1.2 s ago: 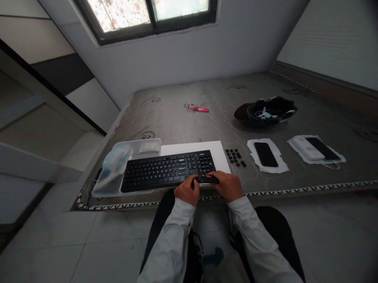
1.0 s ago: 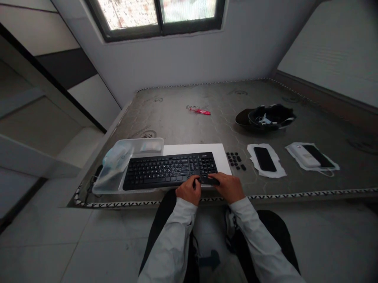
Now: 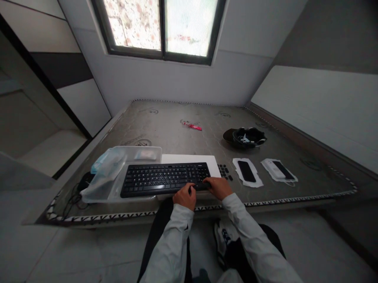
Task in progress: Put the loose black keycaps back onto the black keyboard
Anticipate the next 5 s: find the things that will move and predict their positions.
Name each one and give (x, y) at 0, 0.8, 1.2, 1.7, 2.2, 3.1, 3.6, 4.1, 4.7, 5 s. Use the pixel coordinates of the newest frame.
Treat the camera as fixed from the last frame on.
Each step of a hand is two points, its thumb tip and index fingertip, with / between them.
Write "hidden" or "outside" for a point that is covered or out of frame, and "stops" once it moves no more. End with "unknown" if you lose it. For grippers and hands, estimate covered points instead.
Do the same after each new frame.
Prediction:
black keycap puller tool: (203, 186) (205, 189) (207, 192) (206, 194) (206, 192) (206, 193) (204, 192) (204, 190) (203, 189) (207, 190)
left hand: (192, 189)/(194, 185) (195, 190)/(197, 185) (198, 192)/(199, 183) (198, 195)/(200, 184) (198, 195)/(199, 183) (198, 192)/(200, 185) stops
right hand: (209, 187)/(204, 183) (211, 192)/(203, 183) (211, 192)/(204, 184) (211, 195)/(203, 184) (211, 195)/(203, 184) (209, 190)/(204, 184) (207, 192)/(201, 183) (208, 193)/(200, 182) (207, 191)/(199, 183) (212, 192)/(204, 183)

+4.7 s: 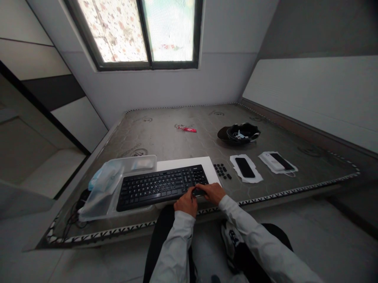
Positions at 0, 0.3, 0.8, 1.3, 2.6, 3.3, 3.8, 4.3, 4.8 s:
black keycap puller tool: (200, 193) (204, 193) (203, 196) (201, 194) (223, 196) (230, 199) (229, 205) (230, 205) (231, 201)
left hand: (193, 196)/(194, 189) (192, 196)/(194, 188) (192, 196)/(193, 187) (192, 195)/(191, 187) (207, 201)/(207, 189) (214, 205)/(211, 193) (211, 203)/(210, 194) (211, 203)/(211, 193) (212, 206)/(217, 198)
right hand: (204, 194)/(196, 187) (209, 194)/(200, 186) (208, 196)/(198, 187) (206, 195)/(197, 187) (214, 195)/(211, 196) (219, 201)/(216, 200) (218, 205)/(217, 201) stops

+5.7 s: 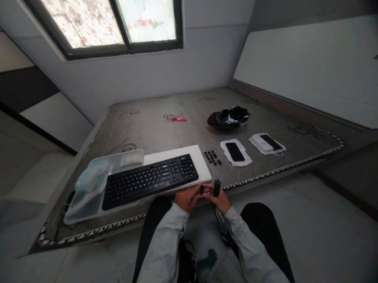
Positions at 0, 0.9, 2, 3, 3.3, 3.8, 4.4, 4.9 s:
black keycap puller tool: (217, 188) (215, 190) (218, 167) (216, 166) (218, 166) (202, 174) (184, 172) (186, 172)
black keycap: (202, 189) (201, 191) hidden hidden hidden (212, 165) stops
left hand: (201, 197)/(201, 184) (198, 193)/(202, 187) (193, 193)/(198, 191) (194, 194)/(199, 191) (194, 193)/(199, 192) (191, 192)/(195, 189) (188, 192)/(190, 190) (186, 192)/(190, 190)
right hand: (204, 194)/(202, 185) (204, 193)/(205, 188) (213, 169)/(216, 169) (212, 169)/(216, 169) (214, 168)/(217, 170) (198, 174)/(198, 172) (187, 178)/(191, 177) (187, 177)/(192, 177)

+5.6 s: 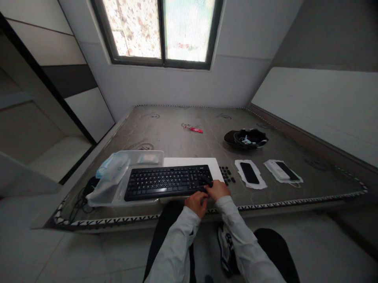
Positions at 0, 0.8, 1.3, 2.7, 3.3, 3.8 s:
black keycap puller tool: (207, 182) (207, 181) (207, 180) (208, 194) (209, 196) (209, 197)
left hand: (205, 200)/(209, 198) (205, 199)/(209, 198) (205, 199)/(209, 198) (202, 198)/(202, 186) stops
right hand: (206, 187)/(210, 187) (206, 186)/(210, 186) (206, 185)/(210, 186) (215, 198)/(206, 186) (215, 193)/(205, 186) (213, 192)/(205, 186)

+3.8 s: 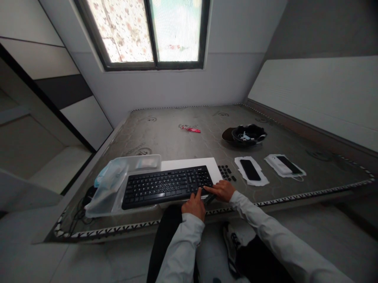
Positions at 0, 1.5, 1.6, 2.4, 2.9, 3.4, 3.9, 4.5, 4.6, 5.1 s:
black keycap puller tool: (209, 199) (201, 188) (202, 188) (233, 177) (232, 176) (243, 172) (234, 168) (210, 159) stops
left hand: (200, 201)/(200, 189) (199, 199)/(201, 193) (199, 199)/(202, 194) (201, 199)/(204, 196) (201, 200)/(204, 196) (201, 199)/(204, 196) (200, 187)/(199, 181) stops
right hand: (213, 194)/(204, 188) (207, 189)/(204, 185) (207, 189)/(204, 185) (230, 182)/(233, 184) (229, 182)/(232, 183) (236, 173)/(235, 178) (225, 165)/(227, 173) (205, 155)/(206, 164) stops

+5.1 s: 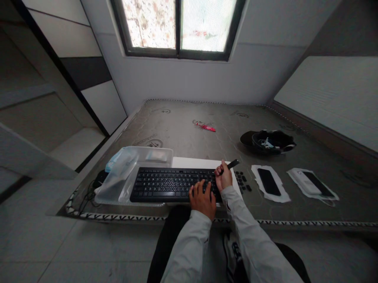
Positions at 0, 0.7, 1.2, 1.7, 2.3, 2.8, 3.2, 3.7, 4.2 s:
black keycap puller tool: (231, 165) (224, 160) (220, 158) (222, 157) (225, 160) (222, 159) (217, 164) (217, 170) (219, 167)
right hand: (225, 159)/(224, 169) (218, 157)/(218, 164) (214, 157)/(214, 163) (213, 156)/(216, 162) (217, 156)/(219, 165) (214, 157)/(216, 163) (210, 162)/(211, 168) (209, 166)/(212, 174) (212, 170)/(214, 170)

